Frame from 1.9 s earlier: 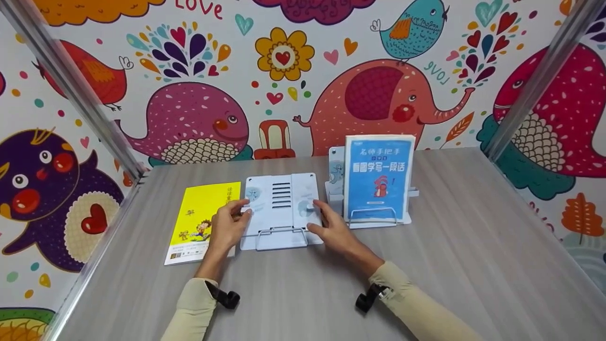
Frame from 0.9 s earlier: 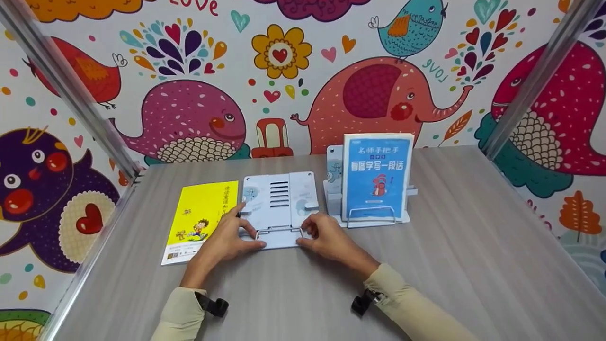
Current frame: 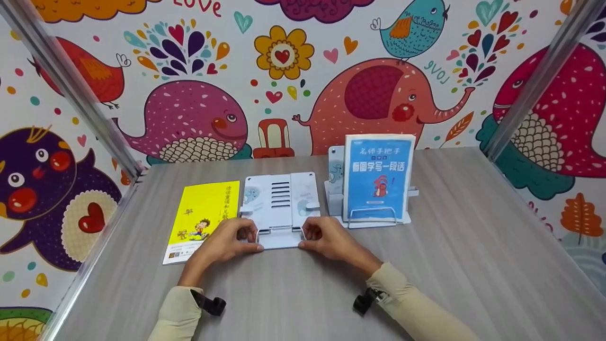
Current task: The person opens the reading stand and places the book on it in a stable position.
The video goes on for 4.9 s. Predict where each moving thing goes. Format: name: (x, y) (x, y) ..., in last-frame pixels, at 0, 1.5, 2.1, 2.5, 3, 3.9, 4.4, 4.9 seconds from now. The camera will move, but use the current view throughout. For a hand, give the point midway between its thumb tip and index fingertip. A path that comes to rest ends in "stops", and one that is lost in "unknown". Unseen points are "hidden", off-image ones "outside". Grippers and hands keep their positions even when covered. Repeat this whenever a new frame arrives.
left hand: (259, 250) (246, 205) (241, 204) (240, 202) (237, 200) stops
right hand: (301, 247) (310, 215) (312, 213) (315, 211) (314, 211) (321, 202) (317, 210) (317, 214)

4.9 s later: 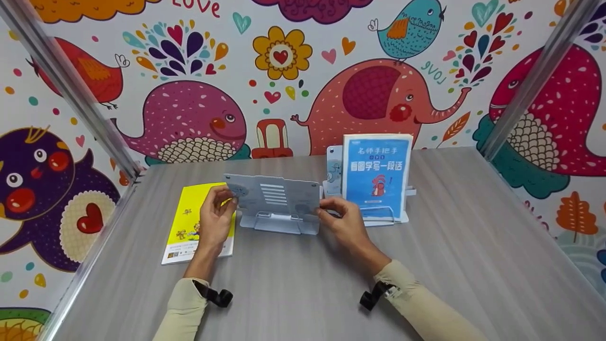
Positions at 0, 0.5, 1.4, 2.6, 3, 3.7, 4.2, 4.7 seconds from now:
pale blue folding reading stand: (276, 202) (275, 202) (267, 203) (262, 211) (267, 213) (269, 218) stops
left hand: (233, 198) (234, 199) (231, 195) (233, 186) (243, 186) (241, 174) (252, 189) (268, 207)
right hand: (315, 213) (316, 214) (305, 220) (280, 238) (298, 234) (297, 246) (299, 243) (307, 229)

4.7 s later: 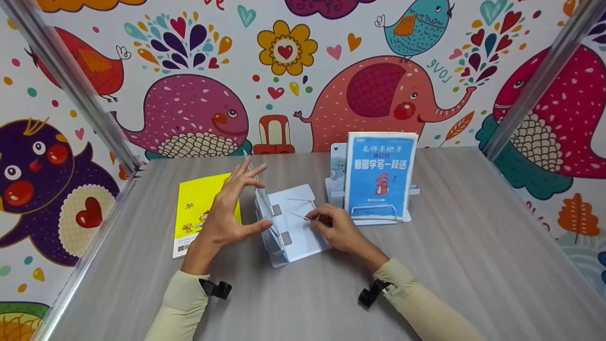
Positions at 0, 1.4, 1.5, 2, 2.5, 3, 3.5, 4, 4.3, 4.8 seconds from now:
pale blue folding reading stand: (271, 218) (278, 211) (278, 211) (278, 209) (279, 209) (280, 207) (283, 205) (281, 202) (280, 199) (279, 194)
left hand: (271, 204) (279, 182) (276, 178) (272, 179) (274, 181) (267, 182) (260, 184) (255, 185) (250, 186) (246, 189)
right hand: (309, 226) (285, 245) (282, 250) (272, 256) (272, 252) (281, 249) (296, 238) (301, 235) (304, 231) (309, 218)

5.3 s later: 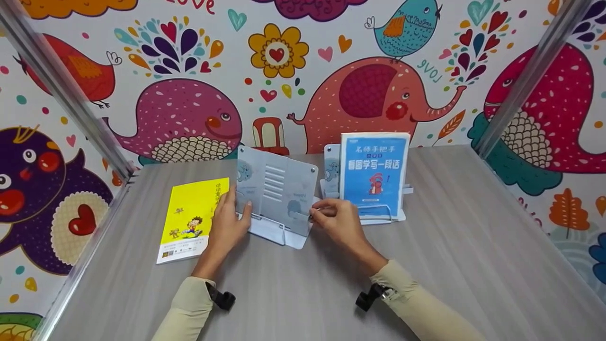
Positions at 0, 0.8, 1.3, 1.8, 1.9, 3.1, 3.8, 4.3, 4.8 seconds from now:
yellow book: (195, 219) (195, 219) (195, 219) (195, 219) (195, 219) (195, 219) (196, 219) (203, 217) (204, 211)
left hand: (242, 196) (240, 194) (240, 198) (241, 200) (241, 200) (222, 199) (184, 215) (181, 219) (174, 220)
right hand: (309, 215) (306, 215) (311, 207) (313, 205) (312, 205) (299, 223) (247, 248) (231, 246) (233, 246)

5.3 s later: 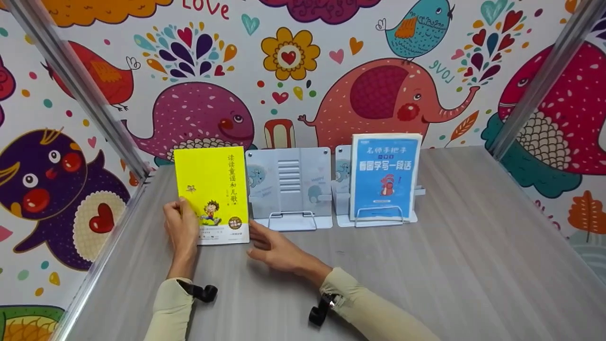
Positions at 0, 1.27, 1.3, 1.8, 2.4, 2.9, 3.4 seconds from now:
yellow book: (213, 195) (266, 171) (268, 170) (282, 159) (290, 151) (285, 160) (294, 172)
left hand: (181, 206) (230, 186) (232, 185) (248, 178) (256, 169) (254, 178) (257, 184)
right hand: (246, 237) (298, 210) (300, 209) (315, 198) (323, 192) (321, 197) (321, 198)

